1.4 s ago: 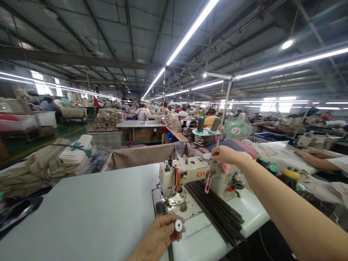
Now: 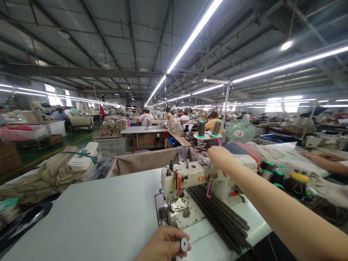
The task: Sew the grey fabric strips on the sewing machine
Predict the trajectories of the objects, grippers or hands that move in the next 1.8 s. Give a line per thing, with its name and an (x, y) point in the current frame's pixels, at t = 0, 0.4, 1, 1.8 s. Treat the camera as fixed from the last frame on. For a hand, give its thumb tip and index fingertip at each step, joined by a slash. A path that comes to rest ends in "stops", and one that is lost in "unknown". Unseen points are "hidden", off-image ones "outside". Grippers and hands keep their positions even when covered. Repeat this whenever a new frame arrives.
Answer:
pink thread snips: (209, 188) (209, 188) (209, 188) (216, 200)
right hand: (205, 162)/(207, 157) (204, 163)/(205, 157) (205, 160)/(206, 160) (219, 191)/(213, 201)

